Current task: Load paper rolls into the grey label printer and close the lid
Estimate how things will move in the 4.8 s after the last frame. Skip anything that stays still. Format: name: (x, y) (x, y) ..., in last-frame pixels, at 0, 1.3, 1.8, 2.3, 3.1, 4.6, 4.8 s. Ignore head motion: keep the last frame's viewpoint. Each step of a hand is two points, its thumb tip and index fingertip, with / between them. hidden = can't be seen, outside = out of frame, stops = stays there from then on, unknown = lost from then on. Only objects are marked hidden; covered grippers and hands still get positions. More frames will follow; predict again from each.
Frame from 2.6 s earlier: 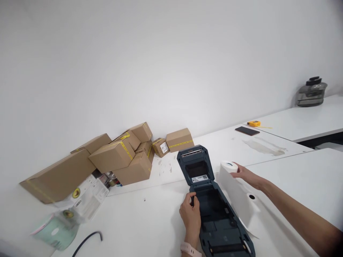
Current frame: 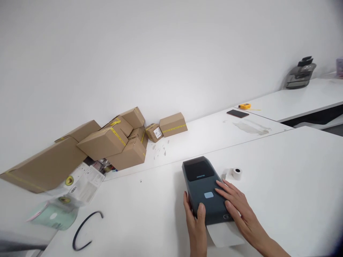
left hand: (198, 201)/(186, 192) (222, 237)/(230, 245) unknown
right hand: (226, 203)/(215, 190) (231, 208)/(219, 195) (223, 207)/(214, 197) (215, 205)/(207, 194) (229, 202)/(224, 181) (202, 188)/(188, 174) (203, 189)/(189, 174)

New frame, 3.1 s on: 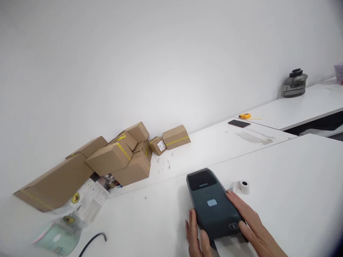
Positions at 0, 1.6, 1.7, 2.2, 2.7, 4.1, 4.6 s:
grey label printer: (211, 201) (209, 203) (210, 203) (208, 202) (208, 193) (210, 200) (211, 201)
large white paper roll: hidden (204, 196) (204, 196) (207, 194) (225, 155) (221, 166) (221, 166)
left hand: (194, 223)/(190, 209) (194, 189)/(187, 179) (193, 189)/(187, 177) (192, 189)/(183, 177) (193, 188)/(184, 178) (192, 190)/(195, 187) (195, 190)/(197, 186)
right hand: (237, 219)/(229, 195) (209, 204)/(193, 188) (210, 205)/(195, 189) (220, 206)/(198, 190) (225, 155)/(222, 144) unknown

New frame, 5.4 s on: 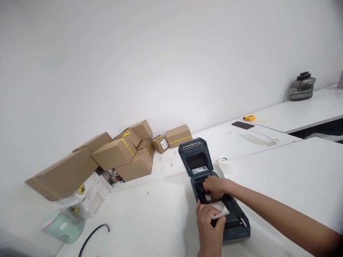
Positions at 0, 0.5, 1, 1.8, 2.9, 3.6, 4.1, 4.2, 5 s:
grey label printer: (211, 196) (212, 195) (215, 196) (215, 202) (215, 196) (216, 203) (217, 206) (217, 206) (215, 203)
left hand: (223, 219)/(225, 216) (231, 242)/(234, 231) (227, 236)/(234, 233) (218, 246)/(217, 235) (215, 218)/(206, 209) (232, 250)/(239, 249) (206, 211)/(197, 204) (206, 212)/(197, 205) (201, 226)/(194, 211)
right hand: (215, 201)/(212, 196) (199, 162)/(193, 164) (215, 161)/(206, 163) (237, 209)/(236, 192) (226, 187)/(218, 175) (231, 213)/(223, 201) (232, 212)/(236, 197) (232, 213)/(235, 197) (226, 212)/(214, 203)

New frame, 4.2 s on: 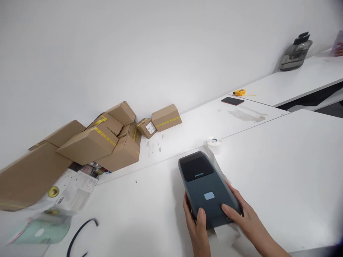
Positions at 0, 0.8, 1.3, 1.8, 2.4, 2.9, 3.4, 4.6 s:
grey label printer: (206, 190) (205, 192) (206, 190) (203, 186) (202, 183) (201, 183) (203, 180) (202, 184)
large white paper roll: (214, 146) (214, 146) (214, 146) (214, 146) (214, 146) (214, 146) (214, 146) (202, 170)
small white paper roll: (202, 186) (202, 186) (202, 186) (202, 186) (200, 185) (199, 186) (238, 166) (237, 167)
left hand: (196, 205)/(186, 193) (190, 223)/(182, 202) (190, 214)/(181, 195) (186, 171)/(177, 164) (188, 173)/(178, 166) (184, 175)/(178, 166) (185, 174)/(179, 166) (185, 175)/(187, 170)
right hand: (223, 201)/(224, 181) (217, 204)/(204, 195) (236, 191)/(223, 171) (190, 134)/(189, 121) (201, 179)/(197, 182) (203, 189)/(197, 189) (239, 168)/(235, 164) (212, 183)/(195, 166)

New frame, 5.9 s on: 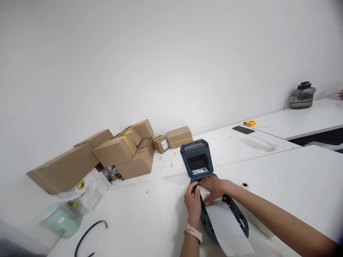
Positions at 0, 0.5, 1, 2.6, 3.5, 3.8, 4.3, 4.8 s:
grey label printer: (212, 201) (213, 198) (217, 201) (218, 205) (218, 205) (217, 204) (218, 206) (217, 201)
left hand: (198, 187)/(198, 183) (197, 191)/(193, 185) (198, 203)/(190, 196) (237, 238)/outside unknown
right hand: (209, 208)/(198, 188) (202, 133)/(194, 139) (236, 207)/(227, 201) (246, 214)/(235, 200) (244, 222)/(235, 209) (225, 218)/(217, 207) (237, 226)/(230, 202) (244, 214)/(234, 195)

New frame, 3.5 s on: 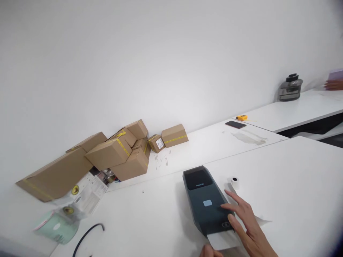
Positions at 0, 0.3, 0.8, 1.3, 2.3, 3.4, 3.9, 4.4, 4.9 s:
grey label printer: (206, 200) (204, 199) (206, 201) (205, 196) (202, 193) stops
large white paper roll: (201, 189) (201, 189) (201, 189) (201, 189) (201, 189) (201, 189) (201, 189) (201, 191) (215, 177)
right hand: (228, 214)/(221, 202) (212, 211)/(204, 202) (222, 218)/(216, 196) (228, 207)/(221, 189) (189, 139)/(188, 136) (186, 141)/(187, 138) (194, 182)/(193, 178) (204, 201)/(192, 187) (227, 185)/(203, 172)

